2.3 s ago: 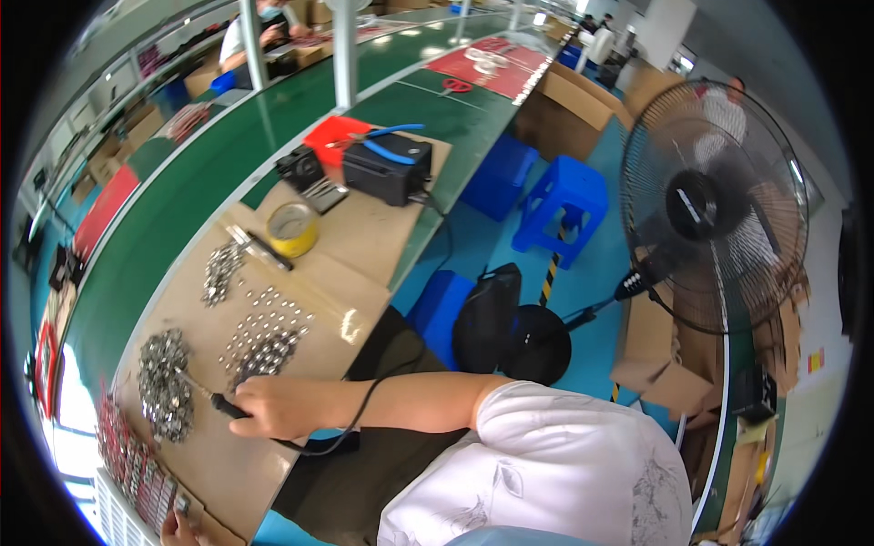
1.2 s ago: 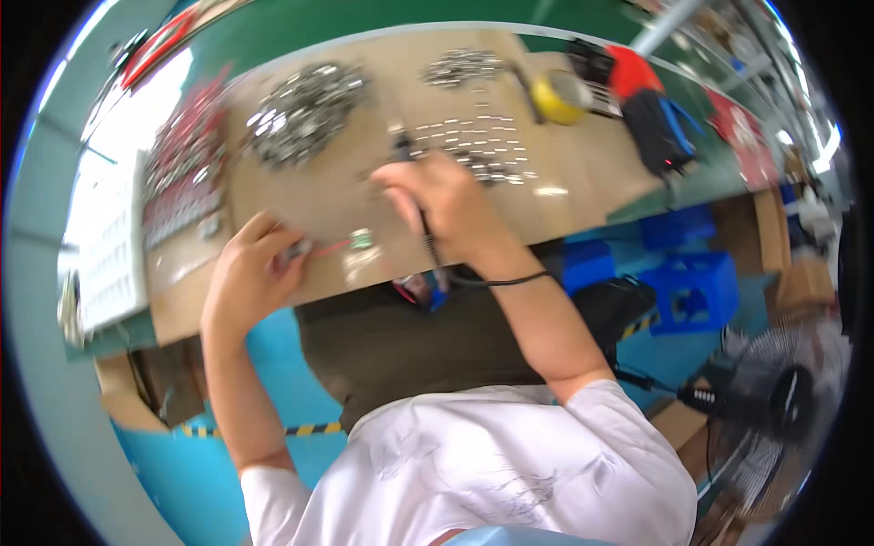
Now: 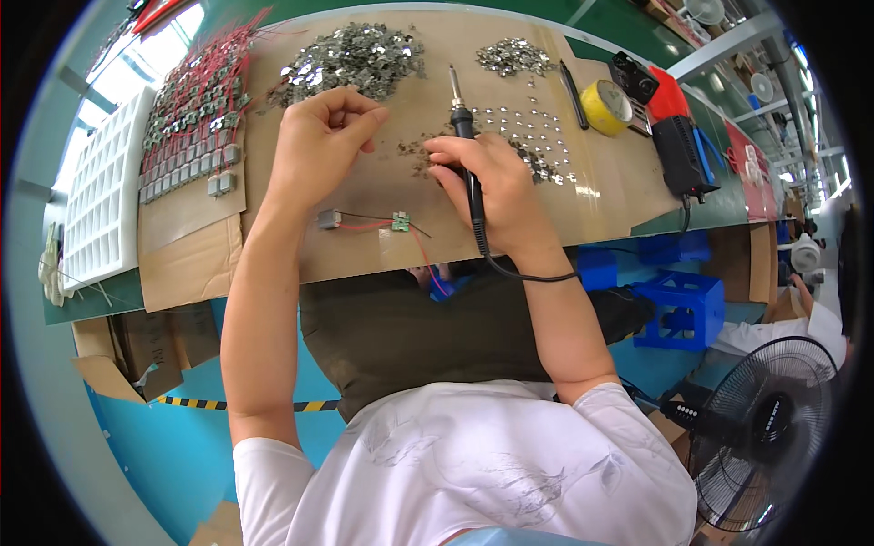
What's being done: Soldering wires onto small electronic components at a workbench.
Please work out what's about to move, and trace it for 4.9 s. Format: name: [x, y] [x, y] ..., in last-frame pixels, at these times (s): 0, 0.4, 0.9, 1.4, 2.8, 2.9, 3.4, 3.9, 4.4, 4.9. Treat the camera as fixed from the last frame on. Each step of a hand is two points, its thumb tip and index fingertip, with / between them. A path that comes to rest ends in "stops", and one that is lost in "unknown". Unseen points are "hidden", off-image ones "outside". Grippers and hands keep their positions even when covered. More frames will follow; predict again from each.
black soldering iron: [466, 143] [458, 140] [466, 145] [533, 189] [513, 197] [517, 198] [509, 206] [508, 204] [517, 199] [514, 193]
thin solder wire: [358, 115] [382, 136] [415, 165] [410, 147] [412, 167] [416, 165] [406, 166] [406, 164] [414, 151] [418, 161]
left hand: [381, 112]/[380, 117] [378, 133]/[376, 137] [401, 171]/[401, 169] [399, 150]/[391, 149] [395, 166]/[390, 163] [398, 164]/[392, 162] [388, 167]/[381, 166] [389, 164]/[384, 161] [401, 150]/[389, 152] [402, 163]/[396, 157]
right hand: [443, 171]/[436, 145] [431, 172]/[433, 140] [438, 170]/[438, 155] [514, 199]/[520, 162] [498, 192]/[494, 174] [499, 192]/[495, 174] [480, 198]/[480, 175] [478, 199]/[481, 173] [503, 194]/[497, 173] [499, 192]/[497, 171]

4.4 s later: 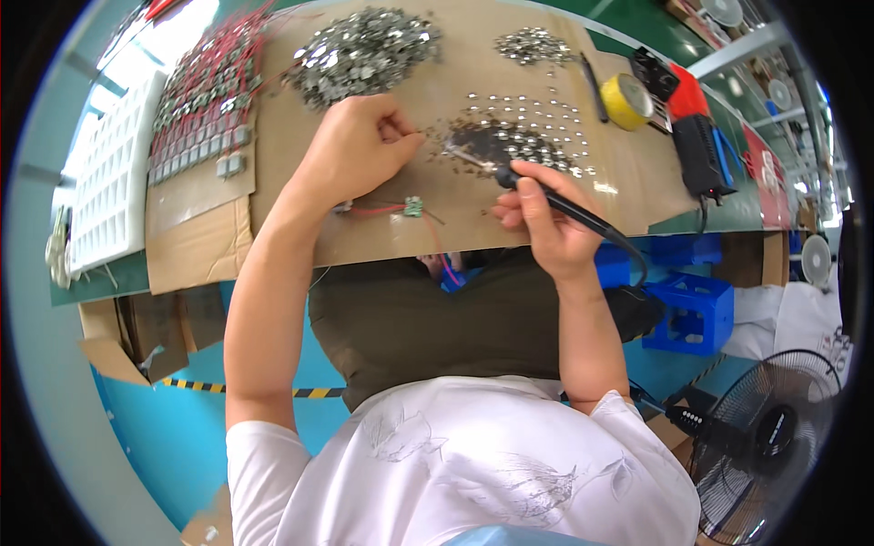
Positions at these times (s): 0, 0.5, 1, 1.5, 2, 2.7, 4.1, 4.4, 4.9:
black soldering iron: [533, 190] [530, 183] [527, 185] [527, 190] [502, 181] [472, 159] [523, 180] stops
small motor with wires and green circuit board: [386, 207] [386, 207] [386, 207] [386, 207] [388, 203] [409, 178] [329, 164] stops
left hand: [415, 137]/[402, 138] [415, 150]/[409, 144] [417, 151]/[410, 146] [361, 124]/[380, 106] [390, 209]/[390, 192] [413, 169]/[414, 166] [422, 150]/[414, 150] stops
right hand: [519, 184]/[513, 163] [514, 182]/[513, 161] [512, 183]/[509, 162] [502, 186]/[512, 155] [477, 191]/[482, 162] [453, 186]/[451, 163] [506, 178]/[506, 159] stops

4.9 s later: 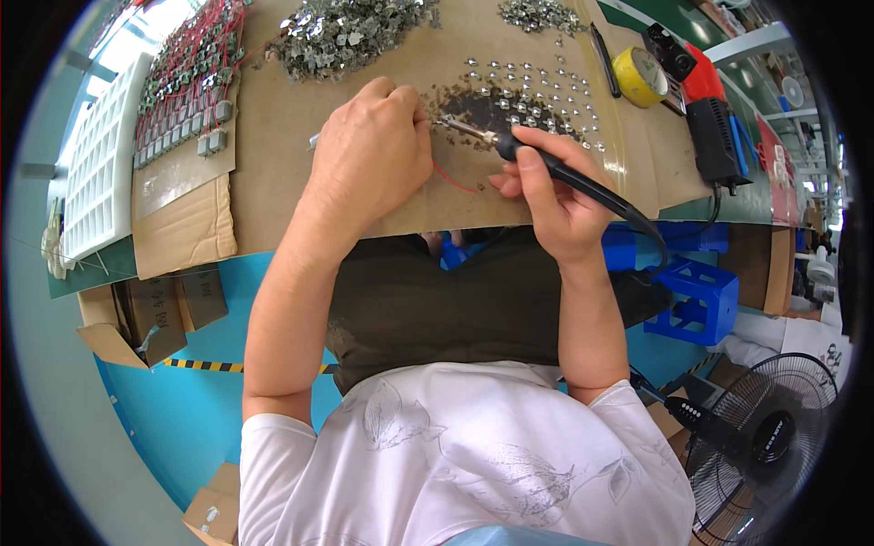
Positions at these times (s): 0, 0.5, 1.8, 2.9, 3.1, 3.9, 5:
black soldering iron: [535, 157] [523, 106] [491, 99] [473, 111] [484, 110] [566, 140] [560, 166]
small motor with wires and green circuit board: [314, 141] [311, 138] [315, 133] [374, 126] [304, 141] stops
left hand: [416, 121]/[408, 119] [410, 121]/[403, 120] [410, 118]/[401, 115] [369, 85]/[351, 80] [403, 89]/[394, 99] [441, 112]/[430, 123] [448, 130]/[437, 133]
right hand: [514, 156]/[513, 135] [513, 108]/[500, 70] [482, 116]/[468, 83] [471, 134]/[460, 113] [482, 135]/[471, 114] [550, 151]/[560, 116] [546, 158]/[547, 143]

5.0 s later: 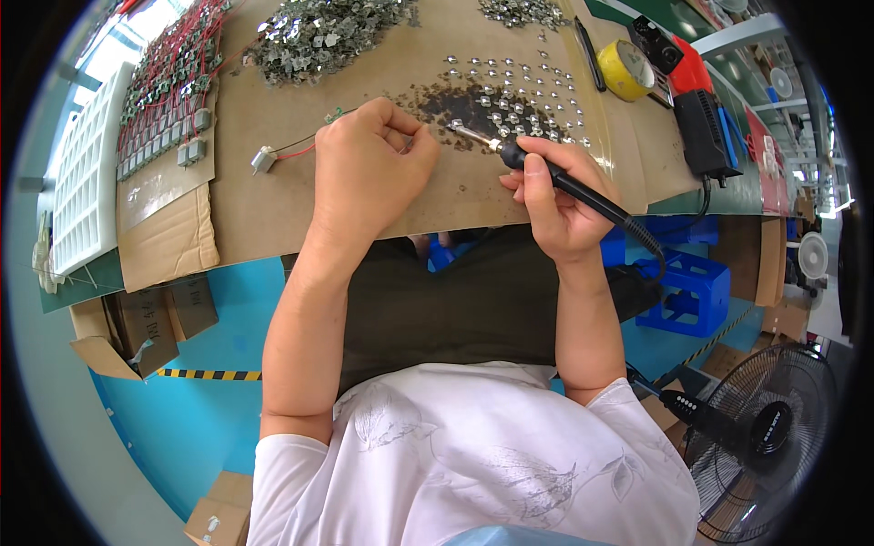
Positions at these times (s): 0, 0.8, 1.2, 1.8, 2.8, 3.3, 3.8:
black soldering iron: [539, 167] [539, 167] [539, 168] [547, 165] [530, 178] [534, 163] [513, 153]
small motor with wires and green circuit board: [276, 156] [276, 156] [276, 157] [271, 159] [253, 165] [277, 159] [275, 157]
left hand: [421, 135]/[409, 139] [423, 136]/[411, 140] [424, 133]/[410, 140] [416, 122]/[403, 131] [358, 129]/[350, 122] [404, 123]/[397, 120] [405, 131]/[396, 129]
right hand: [523, 158]/[525, 143] [523, 158]/[522, 144] [520, 160]/[522, 145] [531, 159]/[529, 140] [489, 158]/[497, 141] [520, 155]/[518, 140] [503, 154]/[500, 123]

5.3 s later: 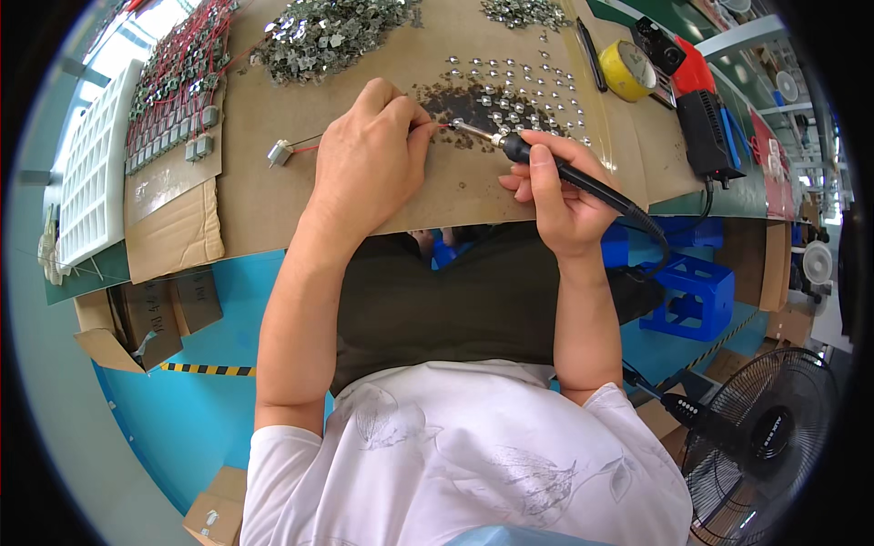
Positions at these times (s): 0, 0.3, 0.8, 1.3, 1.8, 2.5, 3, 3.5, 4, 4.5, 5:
black soldering iron: [542, 160] [540, 160] [639, 113] [544, 22] [466, 18] [536, 100] [502, 101] [527, 123] [522, 128] [513, 127] [499, 111]
small motor with wires and green circuit board: [289, 150] [288, 149] [284, 155] [307, 144] [336, 140] [296, 151] [306, 138] [173, 80] [94, 106] hidden hidden
left hand: [429, 125]/[418, 122] [429, 126]/[418, 123] [424, 129]/[414, 129] [436, 127]/[425, 124] [453, 136]/[440, 138] [434, 132]/[423, 122] [306, 144]/[280, 131] [180, 83]/[178, 87] [93, 102]/[93, 112] [78, 105]/[58, 116] [211, 140]/[205, 147]
right hand: [528, 151]/[524, 137] [525, 151]/[520, 137] [618, 98]/[630, 77] [515, 14]/outside [444, 25]/[435, 3] [502, 110]/[506, 79] [482, 112]/[478, 82] [496, 118]/[497, 92] [497, 130]/[494, 109] [495, 127]/[483, 106] [484, 128]/[473, 99]

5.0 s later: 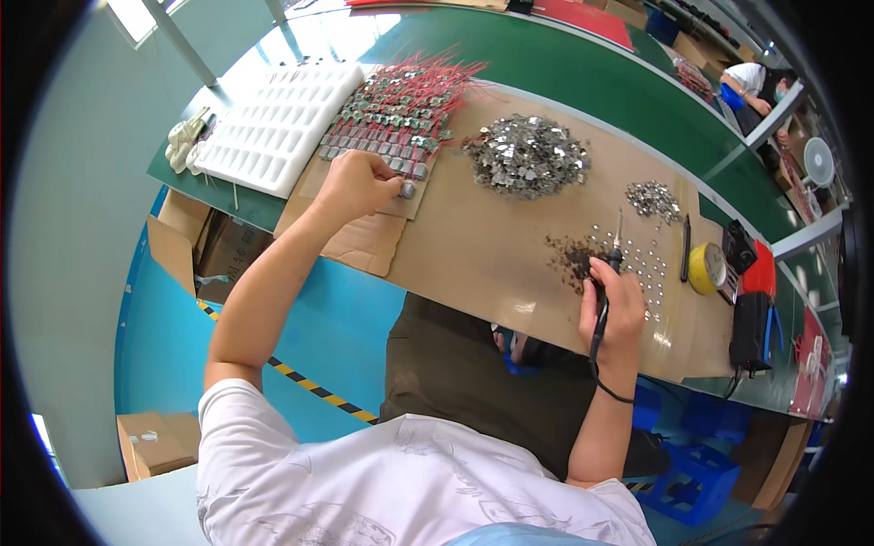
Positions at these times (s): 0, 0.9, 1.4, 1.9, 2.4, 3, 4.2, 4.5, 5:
black soldering iron: [609, 276] [596, 268] [594, 265] [581, 274] [605, 267] [622, 316] [615, 322] stops
small motor with wires and green circuit board: [395, 186] [493, 288] [519, 294] stops
thin solder wire: hidden hidden hidden hidden [558, 222] [562, 244] [563, 263] stops
left hand: [401, 183]/[389, 183] [459, 271]/[470, 259] [498, 224]/[495, 218] [522, 205]/[518, 208] [554, 217]/[544, 221] [553, 238]/[543, 236] [555, 254]/[546, 248] stops
right hand: [594, 284]/[597, 261] [574, 281]/[585, 255] [574, 285]/[580, 257] [572, 285]/[575, 267] [586, 272]/[590, 248] [607, 312]/[624, 290] [605, 310]/[611, 300] stops

